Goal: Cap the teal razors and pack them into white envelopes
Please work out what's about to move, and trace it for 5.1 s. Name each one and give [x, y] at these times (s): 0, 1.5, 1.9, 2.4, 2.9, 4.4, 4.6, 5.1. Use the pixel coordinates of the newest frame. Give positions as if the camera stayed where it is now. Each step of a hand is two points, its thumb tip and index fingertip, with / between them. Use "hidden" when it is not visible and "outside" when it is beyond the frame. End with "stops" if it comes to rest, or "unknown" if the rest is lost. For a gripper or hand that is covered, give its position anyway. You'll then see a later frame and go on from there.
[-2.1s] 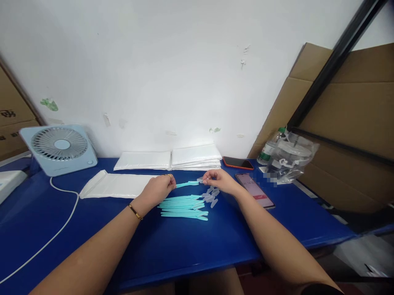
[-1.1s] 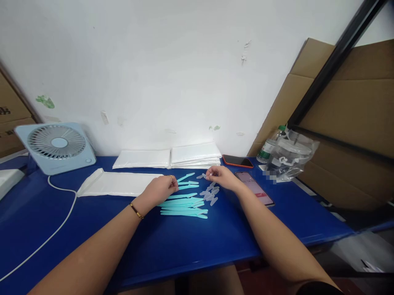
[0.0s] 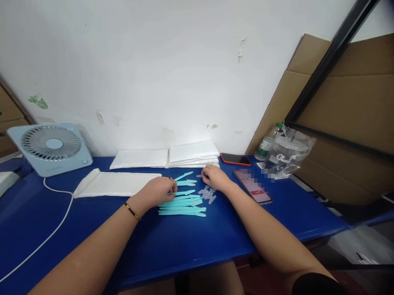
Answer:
left hand: [173, 194]/[174, 195] [178, 194]/[176, 199] [179, 190]/[175, 194] [177, 182]/[175, 186] [179, 189]/[178, 186] [181, 179]/[174, 179] [178, 180]/[177, 178] [181, 193]/[181, 190]
right hand: [204, 176]/[203, 177] [210, 179]/[211, 178] [206, 180]/[205, 180] [205, 181]/[204, 178] [207, 182]/[205, 181] [196, 184]/[197, 182] [204, 182]/[203, 181] [211, 182]/[212, 181]

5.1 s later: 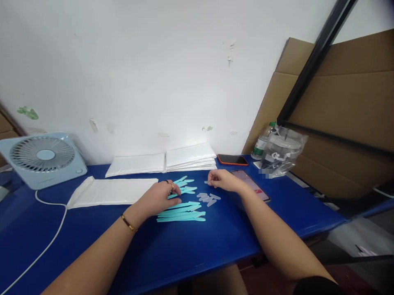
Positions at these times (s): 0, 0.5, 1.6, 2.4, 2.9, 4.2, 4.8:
left hand: [179, 198]/[179, 194] [180, 194]/[177, 197] [181, 206]/[177, 209] [180, 188]/[179, 189] [181, 207]/[179, 208] [182, 199]/[182, 197] [178, 202]/[176, 205]
right hand: [209, 185]/[210, 184] [201, 189]/[205, 187] [206, 193]/[202, 193] [195, 185]/[192, 184] [212, 198]/[213, 195] [207, 194]/[202, 192] [214, 198]/[214, 196]

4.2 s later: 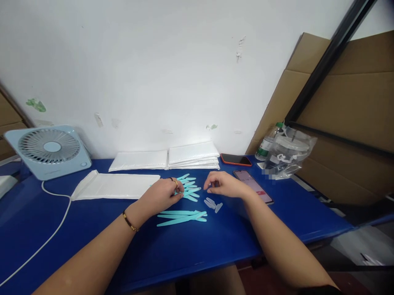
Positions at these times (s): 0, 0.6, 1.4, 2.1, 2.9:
teal razor: hidden [181, 215] [181, 215] [184, 216] [183, 187]
clear razor cap: hidden [205, 202] [205, 202] [205, 201] [205, 181]
left hand: [183, 196]/[183, 194] [179, 199]/[177, 203] [174, 190]/[175, 194] [183, 222]/[180, 214] [178, 190]/[176, 195]
right hand: [208, 193]/[203, 190] [215, 197]/[215, 195] [204, 190]/[204, 190] [209, 205]/[205, 203] [210, 183]/[208, 186]

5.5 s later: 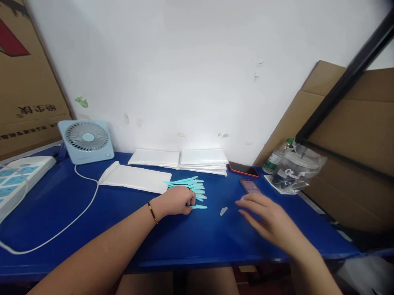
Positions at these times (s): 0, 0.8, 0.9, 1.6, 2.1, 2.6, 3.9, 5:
white padded envelope: [134, 178] [134, 178] [134, 178] [134, 178] [134, 178] [134, 178] [134, 178] [180, 211]
bunch of teal razors: [190, 187] [190, 187] [190, 187] [191, 188] [197, 196] [196, 179] [190, 190] [221, 201]
teal razor: [194, 207] [192, 199] [193, 196] hidden hidden hidden hidden hidden
clear razor cap: [223, 211] [213, 195] [214, 192] [202, 197] hidden hidden hidden hidden
left hand: [188, 210]/[191, 207] [190, 202]/[191, 202] [192, 199]/[191, 201] [192, 202]/[190, 177] [189, 200]/[192, 196] [201, 186]/[198, 188] [182, 193]/[182, 182] [195, 226]/[195, 189]

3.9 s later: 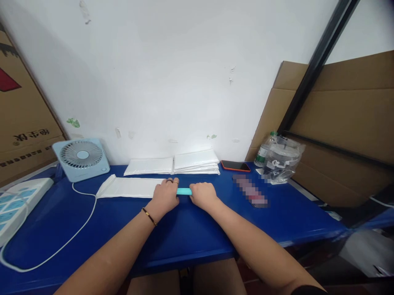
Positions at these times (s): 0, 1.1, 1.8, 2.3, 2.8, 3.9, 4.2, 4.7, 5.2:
white padded envelope: [127, 188] [176, 213] [178, 213] [167, 214] [171, 217] [178, 209] [176, 209] [169, 202] [176, 154]
bunch of teal razors: [184, 192] [214, 198] [209, 199] [204, 200] [208, 216] hidden hidden hidden hidden
left hand: [176, 195]/[176, 185] [191, 224]/[188, 190] [198, 215]/[200, 197] [197, 204]/[194, 202] [192, 239]/[190, 194] [159, 207]/[165, 193] [185, 242]/[185, 224] [179, 220]/[177, 228] [157, 210]/[154, 197]
right hand: [192, 192]/[193, 191] [223, 197]/[224, 196] [211, 197]/[197, 180] [204, 197]/[196, 186] [208, 198]/[202, 192] [208, 226]/[199, 215] [210, 229]/[201, 225] [192, 229]/[187, 217] [205, 151]/[204, 151]

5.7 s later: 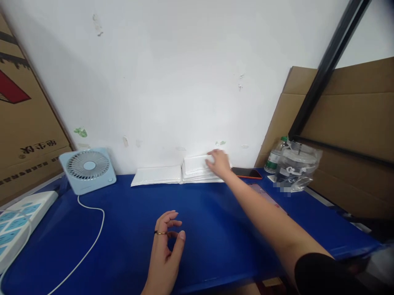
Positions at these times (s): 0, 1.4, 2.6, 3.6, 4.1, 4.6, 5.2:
white padded envelope: [158, 175] [193, 196] [182, 167] [142, 208] stops
teal razor: hidden hidden hidden hidden hidden [208, 203] [205, 194]
left hand: [182, 230]/[177, 215] [183, 178]/[173, 170] [186, 178]/[176, 155] [201, 204]/[198, 202] [198, 198]/[197, 197] [200, 203]/[199, 205] [205, 206]/[201, 207]
right hand: [208, 162]/[208, 155] [227, 237]/[209, 191] [218, 211]/[208, 199] [212, 201]/[210, 198] [218, 197]/[218, 194] [217, 201]/[216, 199] [224, 206]/[223, 203]

